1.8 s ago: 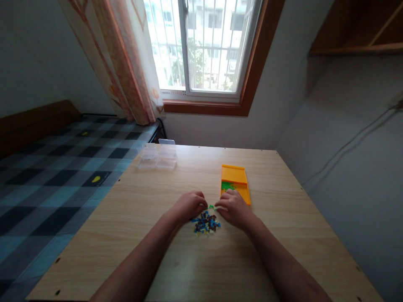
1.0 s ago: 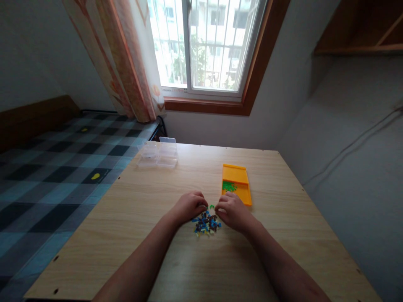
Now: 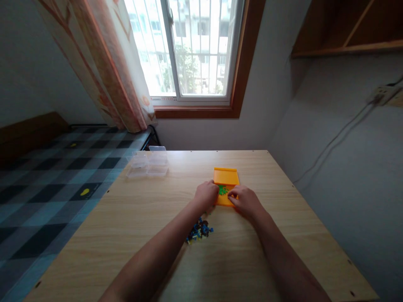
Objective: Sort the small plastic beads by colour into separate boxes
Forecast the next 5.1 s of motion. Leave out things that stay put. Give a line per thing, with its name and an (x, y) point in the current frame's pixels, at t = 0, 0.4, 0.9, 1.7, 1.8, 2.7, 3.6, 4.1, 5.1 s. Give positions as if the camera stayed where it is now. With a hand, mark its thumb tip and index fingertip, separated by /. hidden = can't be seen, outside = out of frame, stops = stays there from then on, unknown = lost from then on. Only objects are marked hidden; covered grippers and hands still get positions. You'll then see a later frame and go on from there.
left hand: (216, 194)/(216, 197) (213, 195)/(215, 196) (216, 198)/(215, 203) (198, 207)/(204, 208) (198, 207)/(202, 207) (197, 205)/(202, 205) (201, 214)/(203, 215) (200, 213)/(203, 213) (202, 196)/(204, 199)
right hand: (230, 197)/(228, 199) (231, 192)/(227, 190) (233, 193)/(229, 192) (218, 208)/(215, 209) (217, 207)/(215, 209) (234, 191)/(232, 193) (207, 211)/(208, 215) (211, 213)/(210, 216) (229, 192)/(229, 193)

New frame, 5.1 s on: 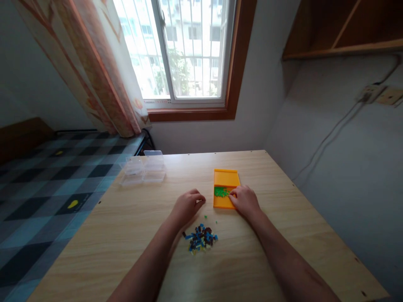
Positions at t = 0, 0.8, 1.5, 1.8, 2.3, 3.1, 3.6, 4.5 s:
small green bead: (205, 217) (205, 217) (205, 216) (206, 214) (218, 192) hidden hidden hidden
small green bead: (216, 222) (216, 222) (217, 220) (220, 215) (233, 194) hidden hidden hidden
left hand: (204, 200)/(205, 203) (211, 190)/(213, 191) (202, 216)/(206, 218) (202, 214)/(206, 216) (214, 195)/(218, 196) (220, 199)/(227, 199) (220, 199)/(224, 200) (215, 197)/(212, 189)
right hand: (231, 194)/(231, 196) (231, 195)/(227, 195) (219, 221)/(217, 225) (222, 216)/(221, 220) (236, 195)/(234, 197) (235, 196)/(233, 198) (235, 199)/(232, 201) (239, 186)/(236, 183)

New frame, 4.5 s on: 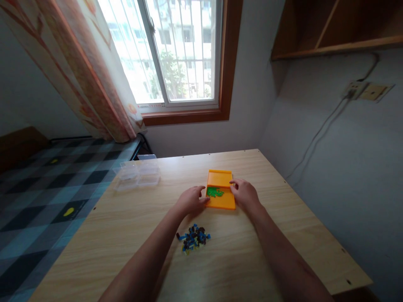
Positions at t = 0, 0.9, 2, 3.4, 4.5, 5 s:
orange plastic box with hinged lid: (220, 189) (222, 196) (269, 182) (272, 190) stops
clear plastic box with open lid: (149, 178) (149, 178) (149, 178) (147, 181) (188, 200) (188, 200)
small brown bead: (178, 236) (178, 236) (178, 236) (178, 236) (178, 236) (183, 228)
left hand: (208, 199)/(206, 191) (209, 208)/(210, 197) (147, 217)/(149, 212) (154, 185)/(155, 184) (170, 233)/(181, 235) (169, 231)/(185, 230)
right hand: (232, 187)/(229, 183) (236, 194)/(227, 182) (277, 192)/(270, 186) (234, 207)/(229, 201) (209, 224)/(196, 228) (205, 226)/(192, 231)

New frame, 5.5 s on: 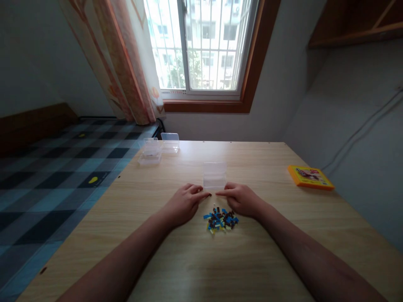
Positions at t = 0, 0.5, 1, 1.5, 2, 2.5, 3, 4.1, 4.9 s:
small brown bead: hidden (218, 209) (220, 205) (218, 198) stops
left hand: (197, 201)/(210, 194) (203, 211)/(218, 213) (201, 210)/(215, 213) (203, 201)/(213, 201) (204, 209)/(218, 209) (218, 220)/(228, 212) (220, 220)/(228, 212) (212, 216)/(217, 215) (221, 221)/(227, 207)
right hand: (229, 198)/(215, 195) (230, 207)/(216, 209) (231, 206)/(217, 207) (227, 206)/(212, 206) (244, 208)/(229, 212) (240, 210)/(233, 214) (238, 211)/(231, 215) (229, 205)/(223, 207) (233, 204)/(229, 202)

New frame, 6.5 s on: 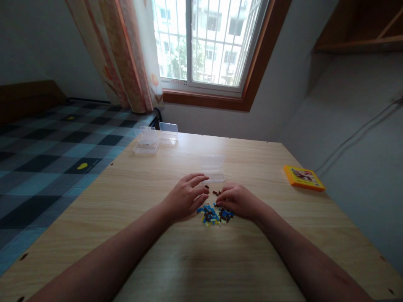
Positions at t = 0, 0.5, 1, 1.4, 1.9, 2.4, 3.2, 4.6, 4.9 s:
left hand: (206, 195)/(208, 196) (206, 208)/(213, 208) (211, 211)/(218, 206) (211, 205)/(217, 193) (210, 207)/(215, 199) (210, 211)/(216, 206) (211, 209)/(215, 204) (214, 215)/(220, 205) (213, 219)/(218, 212)
right hand: (217, 204)/(216, 206) (221, 201)/(217, 203) (227, 191)/(223, 193) (225, 194)/(216, 195) (227, 200)/(217, 204) (234, 198)/(222, 202) (236, 203)/(223, 206) (238, 209)/(225, 214) (237, 212)/(221, 216)

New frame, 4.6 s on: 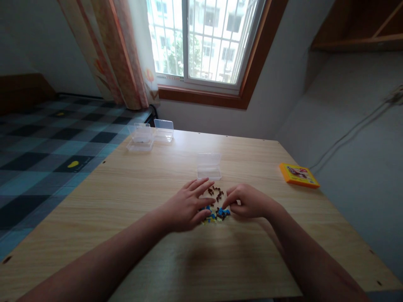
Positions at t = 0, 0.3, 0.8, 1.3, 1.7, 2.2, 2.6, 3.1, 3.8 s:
left hand: (210, 214)/(216, 204) (208, 217)/(213, 210) (208, 217)/(215, 210) (208, 209)/(215, 195) (208, 208)/(214, 204) (214, 221)/(222, 215) (211, 224)/(220, 214) (214, 239)/(222, 227) (213, 240)/(218, 226)
right hand: (234, 207)/(221, 212) (233, 210)/(216, 214) (230, 213)/(215, 219) (234, 197)/(223, 200) (236, 212)/(222, 213) (233, 213)/(224, 214) (232, 215)/(228, 217) (234, 216)/(229, 218) (241, 218)/(234, 223)

